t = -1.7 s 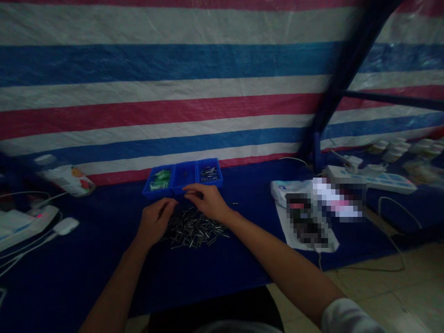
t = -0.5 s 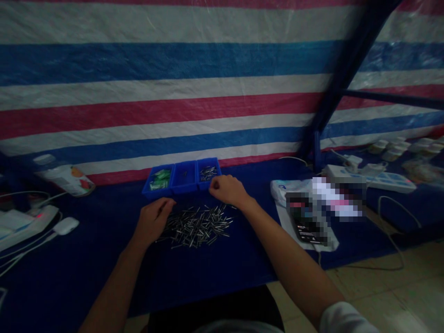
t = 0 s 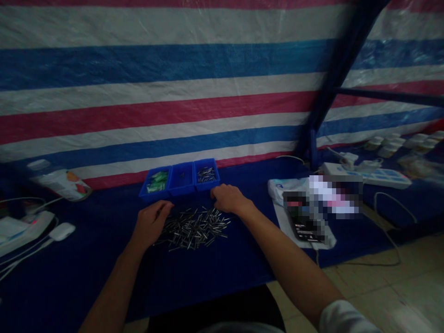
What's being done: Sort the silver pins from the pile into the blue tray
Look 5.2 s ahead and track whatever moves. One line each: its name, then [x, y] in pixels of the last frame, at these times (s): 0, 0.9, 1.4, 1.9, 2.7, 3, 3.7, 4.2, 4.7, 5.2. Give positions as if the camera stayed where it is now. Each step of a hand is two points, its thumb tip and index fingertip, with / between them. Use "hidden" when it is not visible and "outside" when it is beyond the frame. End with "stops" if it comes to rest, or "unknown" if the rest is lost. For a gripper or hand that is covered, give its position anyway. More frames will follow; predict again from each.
silver pin: hidden hidden hidden hidden [179, 204] [181, 204] [200, 179] hidden hidden hidden
left hand: [170, 204]/[174, 207] [171, 204]/[173, 207] [171, 204]/[173, 207] [172, 205]/[173, 207] [184, 211]/[185, 210] [182, 208]/[184, 207] [178, 207]/[179, 205] [181, 209]/[182, 207] stops
right hand: [218, 202]/[213, 198] [221, 209]/[214, 202] [223, 207]/[215, 202] [212, 194]/[207, 191] [184, 204]/[179, 202] [183, 203]/[181, 203] [198, 180]/[198, 185] [199, 213]/[198, 210] [199, 212]/[198, 211] [191, 204]/[190, 206]

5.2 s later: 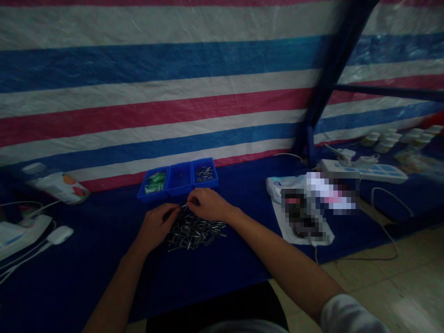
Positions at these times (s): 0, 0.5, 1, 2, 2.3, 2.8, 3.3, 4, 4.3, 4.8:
silver pin: [184, 206] [184, 208] [178, 208] [188, 181] [205, 173] hidden hidden hidden hidden hidden
right hand: [190, 204]/[188, 205] [190, 208]/[189, 207] [184, 212]/[175, 208] [195, 178]/[195, 181] [210, 171]/[210, 179] [209, 171]/[210, 180] [207, 172]/[209, 181] [206, 173]/[206, 182] [207, 205]/[208, 211] [304, 229]/[308, 225]

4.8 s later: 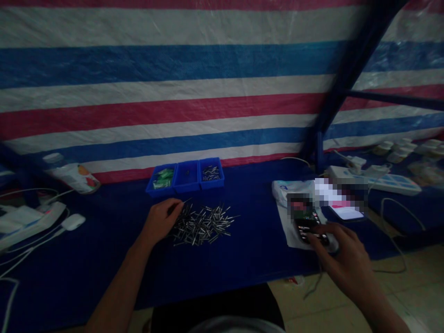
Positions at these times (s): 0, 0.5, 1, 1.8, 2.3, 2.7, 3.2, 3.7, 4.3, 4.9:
silver pin: hidden hidden hidden hidden hidden [191, 194] [214, 172] hidden hidden hidden
right hand: [309, 234]/[313, 231] [207, 216]/[203, 211] [192, 208]/[192, 207] [188, 200]/[186, 200] [187, 206]/[179, 204] [192, 192]/[188, 188] [216, 170]/[220, 180] [213, 173]/[216, 184] [207, 180]/[211, 190] [192, 197]/[196, 201]

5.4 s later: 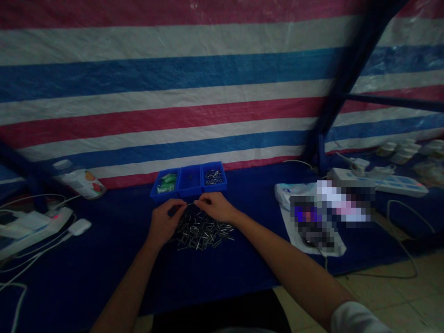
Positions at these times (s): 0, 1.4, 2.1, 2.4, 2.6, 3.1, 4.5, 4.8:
silver pin: [191, 203] [210, 183] hidden hidden hidden hidden hidden hidden
silver pin: hidden hidden [202, 192] [200, 190] [201, 187] [215, 176] hidden hidden
left hand: [186, 205]/[186, 205] [181, 211]/[185, 206] [200, 198]/[202, 190] [199, 195]/[201, 190] [194, 196]/[194, 186] [168, 191]/[168, 191] [187, 212]/[186, 214] [194, 210]/[192, 210]
right hand: [195, 202]/[198, 208] [213, 181]/[212, 185] [200, 191]/[201, 200] [201, 190]/[203, 197] [205, 186]/[206, 189] [218, 174]/[218, 183] [204, 190]/[205, 197] [194, 204]/[196, 208]

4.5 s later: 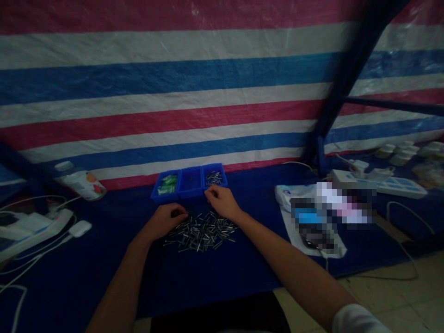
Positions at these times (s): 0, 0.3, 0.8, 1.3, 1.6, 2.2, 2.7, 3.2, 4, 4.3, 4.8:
silver pin: hidden [194, 209] [195, 195] [217, 177] hidden hidden hidden hidden hidden hidden hidden
silver pin: hidden hidden hidden hidden hidden hidden [192, 206] [198, 193] [212, 185] hidden hidden
left hand: [188, 214]/[187, 216] [195, 211]/[193, 212] [187, 203]/[188, 197] [179, 217]/[182, 213] [182, 218]/[185, 212] [184, 217]/[188, 211] [192, 211]/[189, 209] [176, 194]/[179, 200] [183, 214]/[183, 215] [183, 208]/[184, 211] [185, 206]/[189, 204]
right hand: [205, 191]/[206, 198] [195, 205]/[197, 210] [202, 192]/[203, 196] [221, 175]/[220, 180] [212, 182]/[212, 188] [199, 203]/[198, 205] [194, 205]/[196, 210] [204, 189]/[204, 191] [211, 188]/[210, 192] [201, 205]/[200, 205] [199, 213]/[187, 210]

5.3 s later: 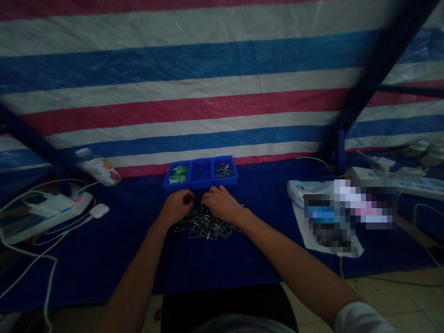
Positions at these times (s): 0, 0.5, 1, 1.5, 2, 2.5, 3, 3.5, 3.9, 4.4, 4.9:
silver pin: hidden hidden [203, 190] [215, 171] [225, 169] hidden hidden hidden hidden hidden hidden
silver pin: hidden hidden hidden hidden hidden hidden [201, 194] [204, 189] [224, 172] hidden hidden
left hand: [192, 202]/[195, 200] [193, 204]/[199, 203] [194, 199]/[198, 198] [195, 197]/[197, 196] [197, 199]/[201, 198] [198, 199]/[201, 200] [199, 192]/[200, 192] [200, 193]/[199, 189] [197, 194]/[198, 190] [196, 205]/[197, 199] [193, 206]/[198, 200]
right hand: [209, 203]/[204, 205] [208, 201]/[202, 200] [208, 190]/[204, 191] [219, 171]/[219, 171] [229, 168]/[227, 175] [217, 179]/[215, 182] [202, 196]/[204, 198] [207, 185]/[208, 192] [225, 169]/[227, 180] [222, 174]/[223, 181] [223, 174]/[221, 180]

